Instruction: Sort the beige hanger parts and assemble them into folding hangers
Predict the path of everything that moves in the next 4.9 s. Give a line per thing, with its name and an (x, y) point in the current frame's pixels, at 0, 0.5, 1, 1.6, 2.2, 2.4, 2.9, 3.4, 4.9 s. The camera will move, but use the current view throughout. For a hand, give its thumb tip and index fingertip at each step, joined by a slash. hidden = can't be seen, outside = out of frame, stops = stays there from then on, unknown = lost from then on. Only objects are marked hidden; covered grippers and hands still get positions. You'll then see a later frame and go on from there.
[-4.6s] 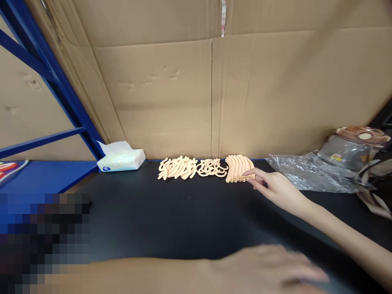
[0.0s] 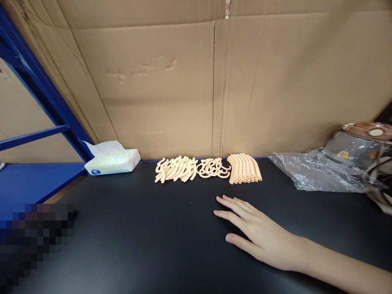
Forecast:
right hand: (229, 239)/(215, 214) (225, 233)/(216, 207) (229, 233)/(217, 205) (231, 233)/(219, 203) unknown

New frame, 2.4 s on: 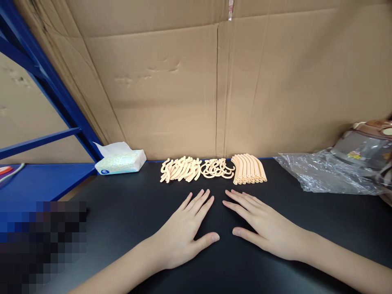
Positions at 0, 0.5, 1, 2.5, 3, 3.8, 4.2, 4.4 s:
long curved beige hanger arm: hidden hidden hidden (244, 160) (219, 208) (218, 206) (218, 209) (218, 209)
long curved beige hanger arm: hidden hidden hidden (244, 165) (219, 214) stops
left hand: (217, 238)/(216, 198) (217, 237)/(217, 200) (212, 218)/(214, 203) (208, 211)/(207, 186) (213, 218)/(214, 206) (206, 212)/(207, 207) (208, 217)/(204, 211) (204, 207)/(196, 204)
right hand: (235, 233)/(223, 203) (235, 234)/(222, 203) (244, 185)/(240, 181) (246, 164)/(242, 160) (224, 217)/(216, 210) (225, 216)/(223, 208) (226, 217)/(224, 214) (226, 217)/(223, 212)

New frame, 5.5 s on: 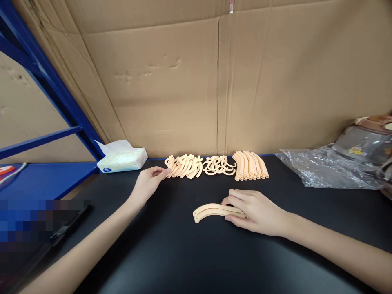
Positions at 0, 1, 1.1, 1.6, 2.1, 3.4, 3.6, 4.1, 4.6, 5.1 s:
long curved beige hanger arm: (217, 207) (216, 205) (216, 205) (216, 205) (216, 203) (216, 220) stops
long curved beige hanger arm: (218, 212) (216, 210) (217, 210) (217, 210) (217, 209) (219, 227) stops
pair of short notched beige hanger pieces: (167, 171) (172, 175) (172, 175) (174, 174) (175, 173) (213, 199) (213, 199) (213, 199) (213, 202) (215, 197)
left hand: (173, 168)/(169, 176) (175, 175)/(172, 177) (174, 176)/(172, 177) (175, 177)/(172, 178) (174, 177)/(173, 177) (194, 203)/(195, 206) (193, 203)/(193, 206) (193, 203)/(192, 206) (200, 206)/(208, 204) (199, 202)/(211, 202)
right hand: (228, 217)/(225, 210) (226, 216)/(222, 208) (225, 215)/(222, 208) (225, 215)/(221, 207) (224, 215)/(221, 208) (227, 191)/(223, 188) (227, 196)/(224, 194) (228, 199)/(225, 197) (229, 200)/(227, 198) (230, 197)/(227, 195)

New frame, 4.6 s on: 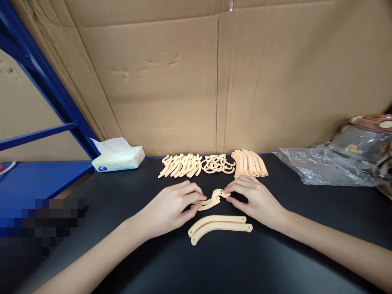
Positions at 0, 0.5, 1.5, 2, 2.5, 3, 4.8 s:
beige hanger hook: hidden hidden (227, 164) (227, 165) (224, 160) (219, 197) (233, 185)
left hand: (199, 205)/(207, 202) (198, 201)/(210, 200) (199, 199)/(205, 199) (199, 199)/(205, 200) (199, 200)/(205, 200) (201, 192)/(210, 183) unknown
right hand: (229, 198)/(226, 196) (229, 195)/(226, 193) (234, 168)/(233, 173) (228, 161)/(231, 164) (226, 159)/(229, 164) (232, 202)/(231, 205) (233, 189)/(233, 189)

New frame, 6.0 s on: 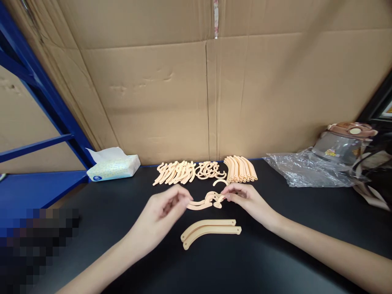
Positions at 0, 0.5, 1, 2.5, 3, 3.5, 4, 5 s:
long curved beige hanger arm: (207, 223) (210, 224) (216, 222) (209, 217) (208, 207) (206, 195) (206, 212) (180, 241)
long curved beige hanger arm: (211, 229) (213, 230) (221, 229) (226, 232) stops
beige hanger hook: (223, 191) (223, 193) (223, 194) (224, 193) (239, 177) (226, 194) (213, 207) (225, 195)
left hand: (190, 200)/(191, 205) (191, 251)/(201, 230) (199, 254)/(207, 225) (194, 222)/(188, 219) (192, 219)/(188, 219) (182, 203)/(180, 207) (185, 208)/(180, 212) (186, 203)/(192, 204)
right hand: (224, 195)/(222, 197) (223, 197)/(220, 197) (223, 196)/(221, 198) (227, 196)/(223, 197) (241, 181)/(237, 182) (225, 195)/(223, 199) (223, 233)/(210, 211) (224, 199)/(224, 200)

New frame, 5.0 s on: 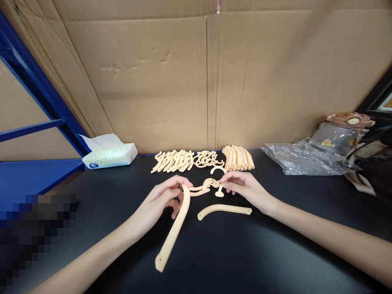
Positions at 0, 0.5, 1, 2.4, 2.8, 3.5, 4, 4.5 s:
long curved beige hanger arm: (178, 222) (195, 189) (191, 208) (193, 205) stops
left hand: (183, 187)/(189, 188) (203, 195)/(205, 176) (207, 220)/(210, 198) (201, 206)/(210, 194) (204, 206)/(213, 192) stops
right hand: (221, 184)/(221, 185) (220, 185)/(220, 187) (220, 185)/(219, 185) (221, 186)/(219, 187) (222, 187)/(216, 184) (218, 190)/(214, 192) stops

